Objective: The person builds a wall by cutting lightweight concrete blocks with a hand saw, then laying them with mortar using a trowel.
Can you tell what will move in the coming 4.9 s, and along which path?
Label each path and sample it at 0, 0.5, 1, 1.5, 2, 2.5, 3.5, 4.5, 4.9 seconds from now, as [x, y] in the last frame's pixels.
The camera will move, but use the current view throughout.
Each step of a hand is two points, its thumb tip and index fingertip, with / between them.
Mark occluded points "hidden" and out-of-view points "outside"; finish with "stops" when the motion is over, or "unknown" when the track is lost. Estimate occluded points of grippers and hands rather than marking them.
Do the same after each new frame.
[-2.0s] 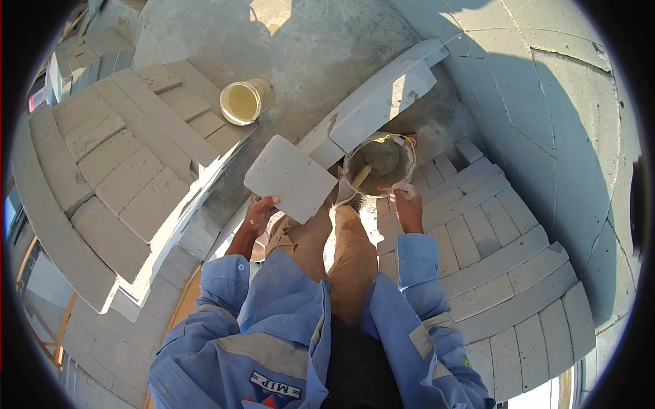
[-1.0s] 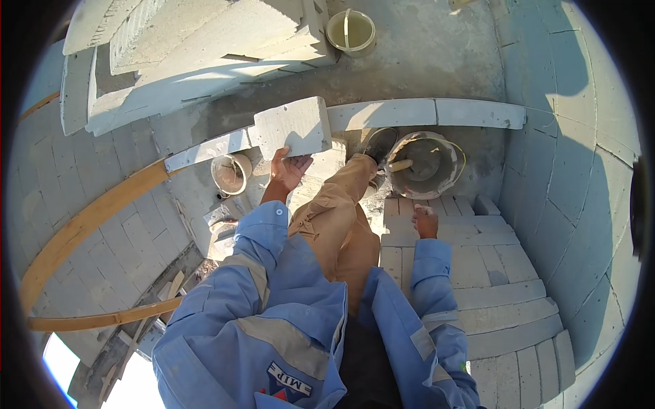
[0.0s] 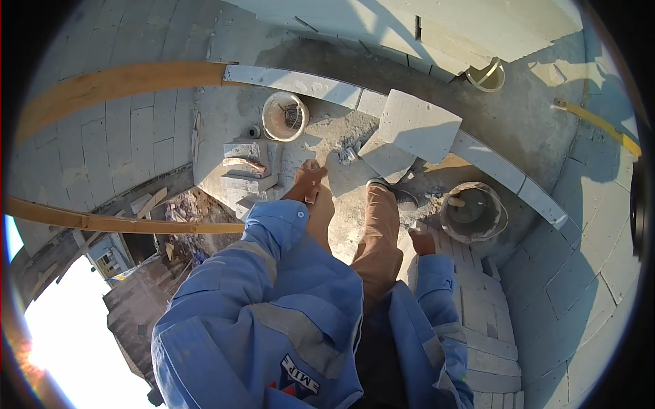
claw hammer: hidden hidden hidden hidden hidden [409, 390] [398, 392] [472, 351] [513, 262]
left hand: [327, 168]/[316, 163] [285, 127]/[284, 129] [293, 115]/[292, 117] [288, 110]/[291, 112] [268, 127]/[269, 131] [327, 173]/[320, 174] [383, 126]/[384, 118] [598, 181]/[591, 170] [571, 179]/[568, 179]
right hand: [408, 230]/[415, 231] [343, 235]/[357, 248] [326, 227]/[348, 239] [332, 232]/[352, 245] [336, 224]/[356, 222] [395, 259]/[400, 259] [391, 390]/[394, 395] [467, 361]/[450, 352] [511, 259]/[493, 264]

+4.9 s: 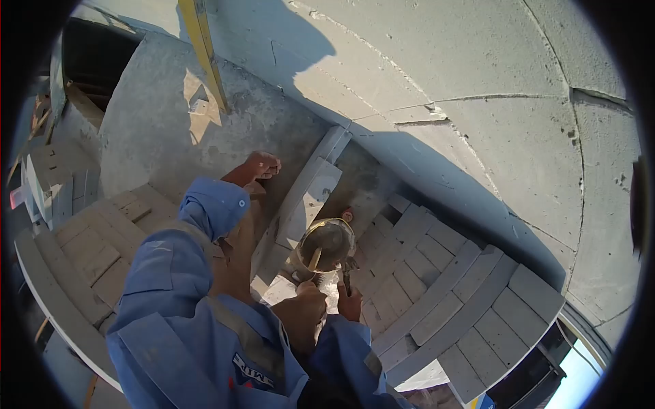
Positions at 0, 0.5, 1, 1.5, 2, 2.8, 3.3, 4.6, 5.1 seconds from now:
claw hammer: [346, 276] [365, 173] [357, 171] [353, 171] [354, 169] [358, 175] [354, 167] [360, 178] [354, 174]
left hand: [278, 161]/[278, 168] [340, 139]/[340, 142] [343, 141]/[343, 144] [343, 141]/[343, 141] [344, 140]/[343, 141] [328, 136]/[326, 138] [324, 201]/[307, 176] stops
right hand: [338, 286]/[344, 294] [357, 182]/[361, 183] [348, 176]/[351, 173] [347, 178]/[352, 175] [351, 175]/[356, 173] [357, 175]/[362, 168] [358, 169]/[360, 165] [359, 177]/[360, 169] [359, 171]/[361, 167]

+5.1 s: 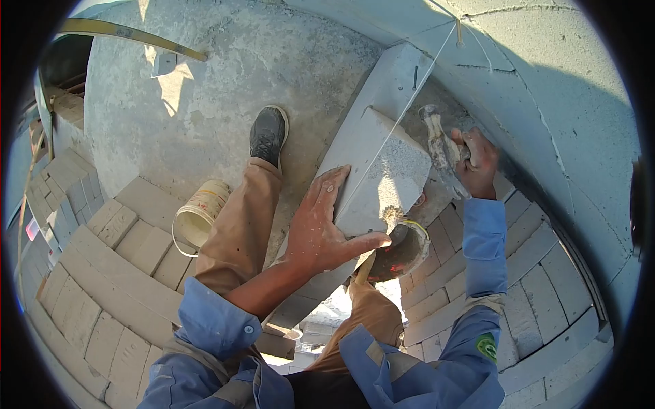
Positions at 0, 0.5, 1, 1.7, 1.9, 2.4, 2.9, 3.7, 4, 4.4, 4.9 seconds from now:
claw hammer: [446, 149] [453, 151] [445, 146] [443, 129] [439, 140] [447, 131] [434, 126] [436, 121] [439, 127] [436, 124] [443, 126]
right hand: [454, 144]/[461, 137] [462, 156]/[464, 144] [455, 145]/[454, 135] [449, 139]/[451, 127] [449, 144]/[448, 131] [458, 141]/[457, 125] [452, 140]/[455, 124] stops

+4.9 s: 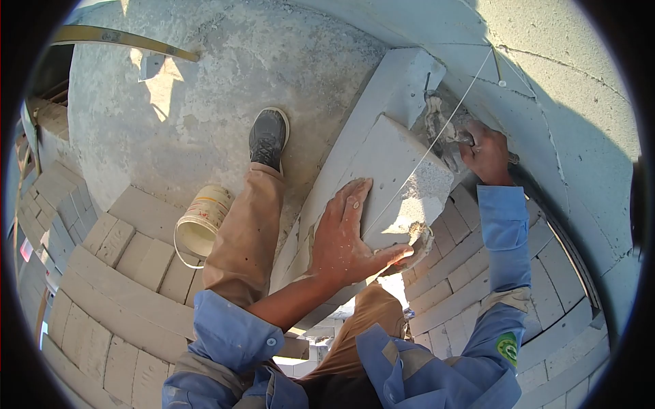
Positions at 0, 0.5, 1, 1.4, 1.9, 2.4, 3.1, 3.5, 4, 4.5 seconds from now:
claw hammer: [451, 132] [449, 125] [451, 132] [466, 113] [446, 122] [454, 129] [469, 116] [458, 111] [452, 140] [454, 138]
right hand: [463, 143]/[464, 129] [466, 138]/[466, 125] [464, 141]/[464, 127] [472, 133]/[478, 123] [461, 141]/[461, 124] [466, 139]/[471, 129] [469, 132]/[478, 122] [464, 134]/[467, 123] [465, 145]/[466, 134] [469, 149]/[469, 137]

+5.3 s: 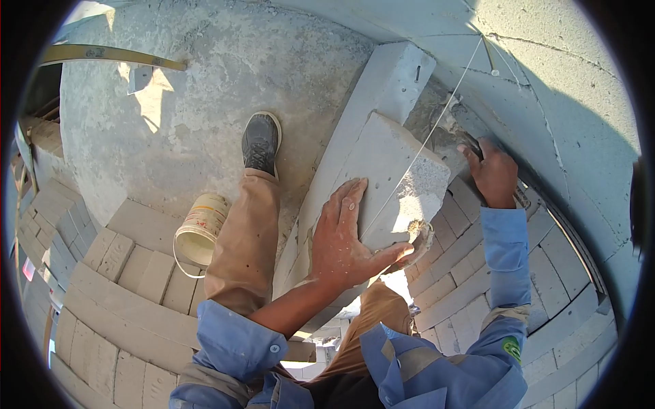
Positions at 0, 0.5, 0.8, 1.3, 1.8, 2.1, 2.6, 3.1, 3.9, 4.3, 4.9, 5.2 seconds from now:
claw hammer: [462, 134] [449, 125] [445, 125] [435, 89] [430, 117] [437, 114] [469, 173] [429, 130] [436, 117] [449, 125] [435, 111] [448, 124]
right hand: [465, 152]/[479, 149] [486, 150]/[503, 145] [490, 136]/[512, 132] [477, 111]/[500, 111] [478, 130]/[501, 126] [487, 129]/[511, 128] [476, 192]/[486, 191] [434, 157]/[435, 154] [446, 132]/[460, 126] [455, 133]/[468, 130] [450, 128]/[468, 125] [459, 132]/[474, 122]

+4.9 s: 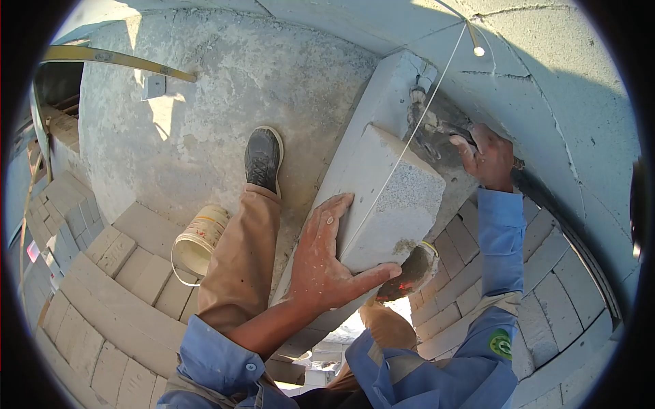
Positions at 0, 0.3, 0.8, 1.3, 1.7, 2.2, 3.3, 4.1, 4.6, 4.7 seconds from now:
claw hammer: [437, 124] [450, 135] [452, 116] [442, 118] [444, 123] [437, 114] [441, 120] [438, 125] [440, 112] [436, 112]
right hand: [453, 141]/[474, 138] [461, 144]/[479, 133] [464, 130]/[486, 126] [459, 141]/[481, 134] [458, 139]/[480, 136] [451, 133]/[473, 131] [449, 134]/[470, 133] [448, 138]/[466, 139] [447, 132]/[461, 136] [447, 135]/[461, 140]

